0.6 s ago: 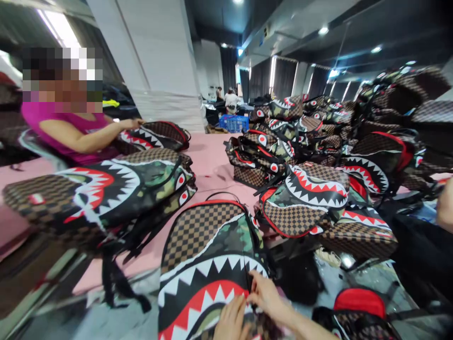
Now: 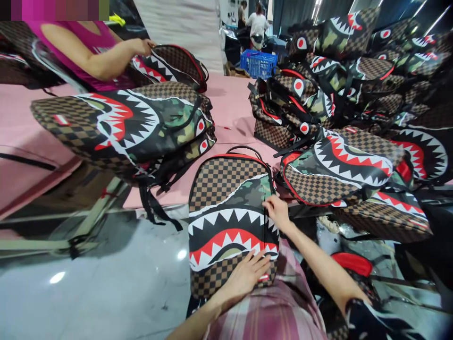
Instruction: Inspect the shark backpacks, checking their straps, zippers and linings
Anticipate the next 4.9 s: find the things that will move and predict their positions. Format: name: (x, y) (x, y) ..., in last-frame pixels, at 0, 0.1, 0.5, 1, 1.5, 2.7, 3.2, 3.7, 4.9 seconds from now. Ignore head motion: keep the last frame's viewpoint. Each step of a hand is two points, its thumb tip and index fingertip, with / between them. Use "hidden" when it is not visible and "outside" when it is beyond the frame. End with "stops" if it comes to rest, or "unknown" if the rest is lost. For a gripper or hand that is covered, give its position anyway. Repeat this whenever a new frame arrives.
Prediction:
checkered camo shark backpack: (232, 225) (232, 222) (228, 216) (229, 214) (232, 214) (238, 217) (240, 231) (235, 218) (239, 217)
small black thread snips: hidden hidden hidden hidden hidden (278, 244) (232, 196) (248, 193) hidden
left hand: (260, 273)/(272, 266) (259, 273)/(271, 265) (254, 266)/(265, 259) (254, 187)/(262, 181) (206, 174)/(197, 162) (227, 202)/(229, 203) (238, 223)/(231, 230) (216, 204)/(218, 200) (222, 207)/(227, 207)
right hand: (265, 200)/(266, 205) (269, 170)/(267, 174) (270, 179)/(266, 177) (271, 184)/(268, 182) (285, 201)/(283, 204) (269, 244)/(274, 242) (240, 198)/(235, 193) (244, 195)/(249, 193) (225, 190)/(225, 191)

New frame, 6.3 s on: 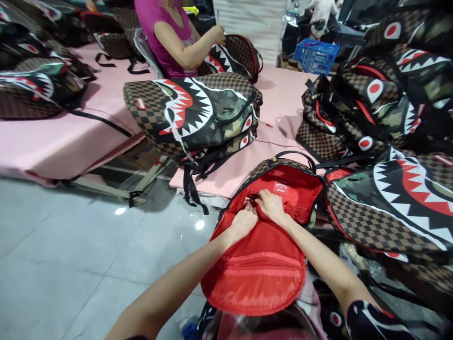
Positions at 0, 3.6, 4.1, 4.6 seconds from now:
checkered camo shark backpack: (263, 234) hidden (260, 200) (276, 245)

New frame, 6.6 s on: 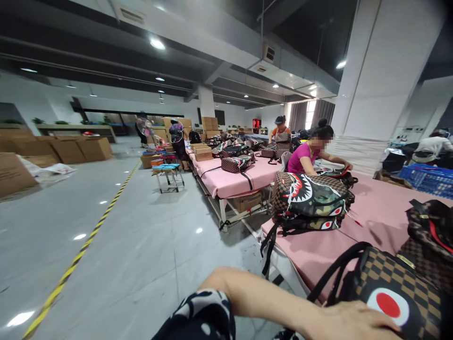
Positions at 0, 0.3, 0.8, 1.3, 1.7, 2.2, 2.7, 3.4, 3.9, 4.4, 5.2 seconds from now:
checkered camo shark backpack: (373, 308) (384, 300) outside outside outside outside outside outside outside outside outside

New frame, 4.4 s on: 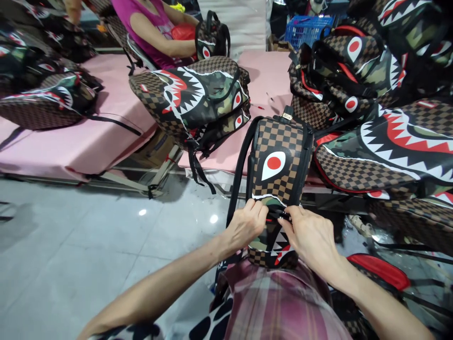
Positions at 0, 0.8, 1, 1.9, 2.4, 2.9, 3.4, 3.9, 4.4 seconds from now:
left hand: (259, 213)/(262, 216) (235, 202)/(230, 210) (249, 214)/(250, 208) (261, 223)/(261, 232) (261, 222)/(263, 229) stops

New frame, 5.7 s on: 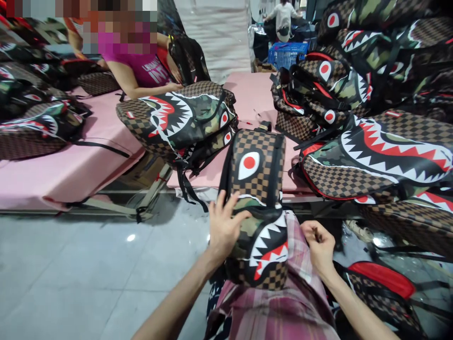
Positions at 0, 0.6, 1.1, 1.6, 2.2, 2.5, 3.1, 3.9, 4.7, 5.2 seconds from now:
checkered camo shark backpack: (255, 208) (238, 224) (260, 218) (269, 225) (266, 221) (265, 222) (263, 195) (273, 195) stops
small black thread snips: hidden hidden hidden (271, 205) (270, 204) (283, 214) (282, 251) (275, 265) (267, 259) (268, 261)
right hand: (304, 226)/(302, 228) (293, 211)/(282, 207) (276, 265)/(255, 261) (276, 204)/(264, 203) (265, 208)/(266, 213) (276, 221)/(269, 206) (287, 244)/(277, 249) (292, 273)/(270, 262) (271, 261)/(273, 261) (271, 261)/(271, 260)

